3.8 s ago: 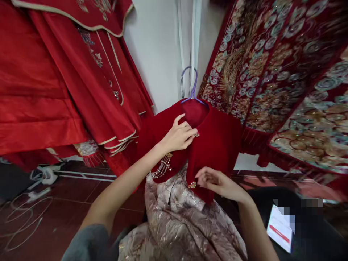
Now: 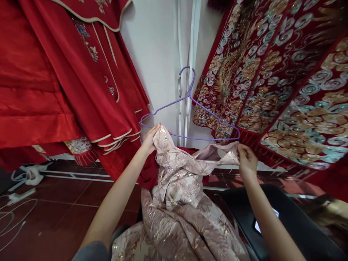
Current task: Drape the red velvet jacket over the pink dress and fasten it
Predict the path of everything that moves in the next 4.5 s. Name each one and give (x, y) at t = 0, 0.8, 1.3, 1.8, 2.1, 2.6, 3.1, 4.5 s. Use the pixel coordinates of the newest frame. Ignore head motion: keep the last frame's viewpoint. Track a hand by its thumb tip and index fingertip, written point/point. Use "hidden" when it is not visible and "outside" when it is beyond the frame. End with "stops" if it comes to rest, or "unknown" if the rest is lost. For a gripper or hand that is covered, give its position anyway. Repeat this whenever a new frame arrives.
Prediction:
red velvet jacket: (151, 173) (151, 173) (151, 173) (151, 173) (151, 173) (148, 170) (146, 164) (189, 125)
pink brocade dress: (181, 203) (181, 203) (178, 202) (178, 202) (180, 197) (178, 221) stops
left hand: (162, 124)/(163, 128) (160, 127)/(162, 129) (137, 130)/(139, 130) (150, 118)/(152, 119) (155, 118)/(157, 121) (146, 164)/(140, 164) (143, 148)/(139, 151) (129, 125)/(127, 121)
right hand: (238, 146)/(237, 147) (215, 117)/(212, 115) (218, 115)/(216, 113) (218, 115)/(215, 113) (229, 123)/(227, 115) unknown

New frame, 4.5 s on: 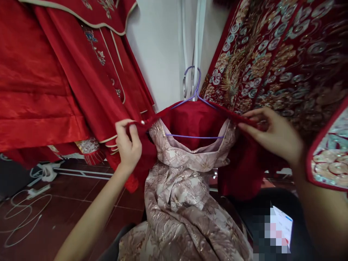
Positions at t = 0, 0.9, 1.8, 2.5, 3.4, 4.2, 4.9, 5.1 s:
red velvet jacket: (195, 127) (191, 147) (190, 150) (191, 149) (190, 145) (187, 147) stops
left hand: (135, 126)/(133, 122) (181, 143)/(181, 141) (187, 146)/(188, 140) (189, 140)/(189, 141) (178, 145)/(182, 147) (181, 162)/(181, 163) (172, 156)/(165, 152) (170, 156)/(165, 151)
right hand: (241, 123)/(245, 115) (195, 144)/(197, 135) (195, 141)/(189, 137) (192, 140)/(194, 132) (193, 162)/(201, 152) (189, 166)/(188, 163) (174, 155)/(174, 150) (174, 155)/(172, 150)

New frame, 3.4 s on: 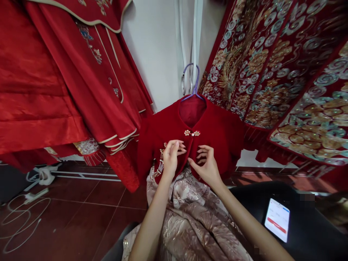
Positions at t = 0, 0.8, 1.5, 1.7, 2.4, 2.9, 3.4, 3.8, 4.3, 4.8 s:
left hand: (179, 142)/(183, 144) (182, 159)/(182, 160) (172, 154)/(165, 149) (171, 153)/(165, 149) (169, 152)/(168, 147) (165, 160)/(166, 156) (171, 175)/(171, 171) (173, 174)/(171, 170) (174, 174)/(173, 170) (172, 173)/(171, 169)
right hand: (193, 158)/(201, 148) (190, 162)/(189, 160) (174, 152)/(174, 147) (175, 152)/(173, 148) (173, 149)/(171, 147) (185, 156)/(182, 154) (181, 173)/(182, 169) (179, 173)/(179, 171) (178, 170)/(177, 168) (181, 170)/(180, 167)

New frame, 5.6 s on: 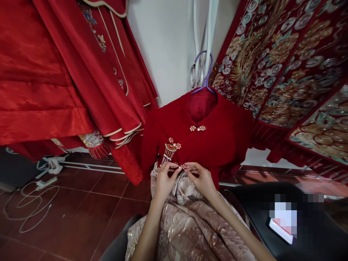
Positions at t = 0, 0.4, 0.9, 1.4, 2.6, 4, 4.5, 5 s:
red velvet jacket: (197, 137) (197, 137) (198, 139) (200, 139) (207, 139) (207, 115) (203, 125) (233, 171)
left hand: (179, 169)/(179, 168) (180, 169)/(179, 169) (177, 144)/(177, 142) (178, 144)/(178, 142) (204, 130)/(207, 132) (167, 126)/(166, 110) (148, 117)/(150, 116) (167, 157)/(165, 150)
right hand: (186, 170)/(185, 165) (185, 170)/(185, 168) (199, 175)/(199, 172) (196, 176)/(197, 173) (198, 180)/(197, 176) (246, 111)/(245, 108) unknown

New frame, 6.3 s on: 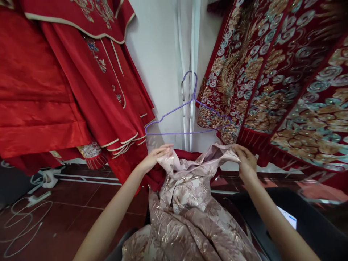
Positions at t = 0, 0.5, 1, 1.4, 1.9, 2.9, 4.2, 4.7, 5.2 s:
red velvet jacket: (156, 176) (156, 176) (156, 176) (156, 176) (156, 176) (156, 176) (155, 172) (154, 166) (188, 142)
left hand: (170, 149)/(174, 150) (172, 127)/(173, 130) (170, 126)/(170, 131) (172, 129)/(172, 133) (149, 131)/(152, 135) (153, 123)/(155, 123) (156, 161)/(153, 161) (154, 142)/(156, 146) (158, 139)/(156, 138)
right hand: (235, 146)/(235, 145) (243, 145)/(243, 144) (255, 136)/(254, 137) (237, 116)/(234, 115) (218, 114)/(216, 115) (219, 114)/(216, 114) unknown

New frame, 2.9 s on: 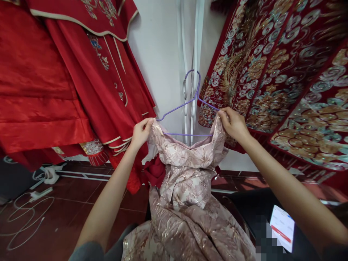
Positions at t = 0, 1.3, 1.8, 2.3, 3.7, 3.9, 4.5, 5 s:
red velvet jacket: (155, 171) (156, 170) (154, 163) (188, 141) (196, 126) (195, 127) (195, 145) (195, 147)
left hand: (154, 121)/(157, 121) (156, 159)/(153, 159) (155, 140)/(156, 144) (159, 137)/(156, 137) (159, 128)/(156, 126) (174, 133)/(174, 132) (190, 138)/(188, 134) (189, 139)/(189, 138)

